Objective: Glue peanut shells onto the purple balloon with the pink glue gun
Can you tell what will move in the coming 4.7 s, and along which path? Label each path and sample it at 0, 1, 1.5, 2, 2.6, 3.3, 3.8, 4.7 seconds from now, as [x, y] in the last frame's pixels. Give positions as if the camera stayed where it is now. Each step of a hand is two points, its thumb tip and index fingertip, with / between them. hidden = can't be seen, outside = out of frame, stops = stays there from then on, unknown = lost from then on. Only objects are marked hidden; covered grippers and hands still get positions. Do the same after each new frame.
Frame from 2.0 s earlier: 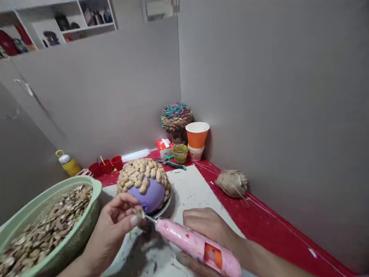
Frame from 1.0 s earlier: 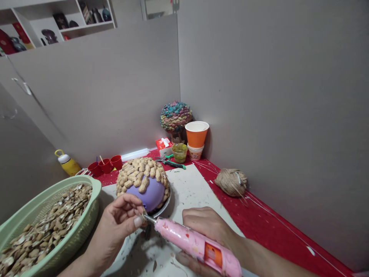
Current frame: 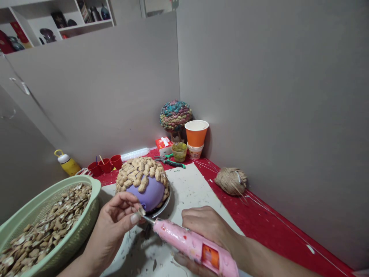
pink glue gun: [193, 245] [162, 164] [153, 141] [151, 148] stops
peanut shell: [141, 212] [123, 208] [131, 184] [147, 185] stops
left hand: [140, 212]/[136, 202] [120, 211]/[113, 198] [135, 183]/[132, 183] [149, 181]/[145, 183] [147, 181]/[146, 184] [140, 179]/[143, 179] [140, 182]/[144, 181] [144, 177]/[142, 179]

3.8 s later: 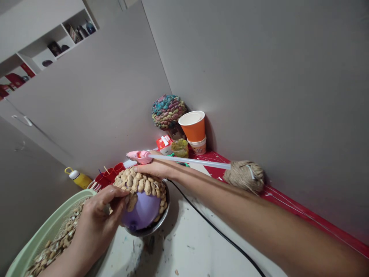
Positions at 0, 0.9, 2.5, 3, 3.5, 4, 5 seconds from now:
left hand: [124, 199]/[129, 197] [127, 193]/[128, 194] [120, 191]/[124, 195] [115, 215]/[118, 214] [126, 199]/[127, 204] [129, 196]/[130, 200] [128, 199]/[130, 201]
right hand: [134, 170]/[127, 156] [133, 170]/[125, 157] [134, 170]/[126, 157] [134, 171]/[127, 159] [134, 171]/[127, 163] [131, 168]/[130, 163] unknown

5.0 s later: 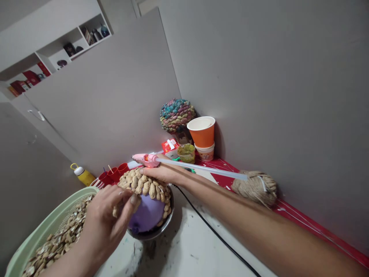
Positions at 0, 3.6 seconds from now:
peanut shell: [137, 204] [131, 213]
left hand: [134, 200]/[135, 202] [130, 206]/[124, 196]

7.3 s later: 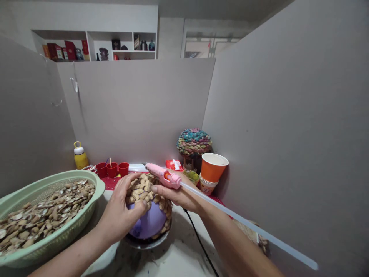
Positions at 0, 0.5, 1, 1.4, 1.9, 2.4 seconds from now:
right hand: [152, 186]/[146, 168] [151, 194]/[143, 183] [151, 193]/[146, 185] [150, 194]/[144, 182] [152, 194]/[148, 186] [156, 184]/[150, 173]

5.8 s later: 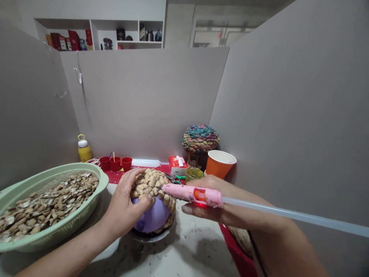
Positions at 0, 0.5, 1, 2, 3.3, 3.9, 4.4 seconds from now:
pink glue gun: hidden [190, 198] [193, 196] [199, 193] [191, 199] stops
left hand: [147, 194]/[147, 172] [147, 194]/[147, 172] [143, 182]/[145, 172] unknown

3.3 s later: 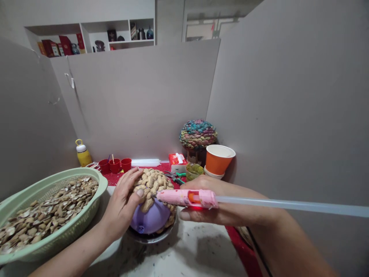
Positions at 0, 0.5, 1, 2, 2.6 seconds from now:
pink glue gun: [187, 199] [186, 198] [185, 198] [196, 193] [203, 180]
left hand: [140, 188]/[144, 173] [144, 192]/[144, 173] [144, 193]/[144, 173] [143, 192]/[142, 172] [132, 182]/[133, 165]
right hand: [178, 217]/[181, 216] [178, 216]/[185, 216] [180, 214]/[181, 214] [183, 210]/[189, 213] [187, 196]/[167, 176]

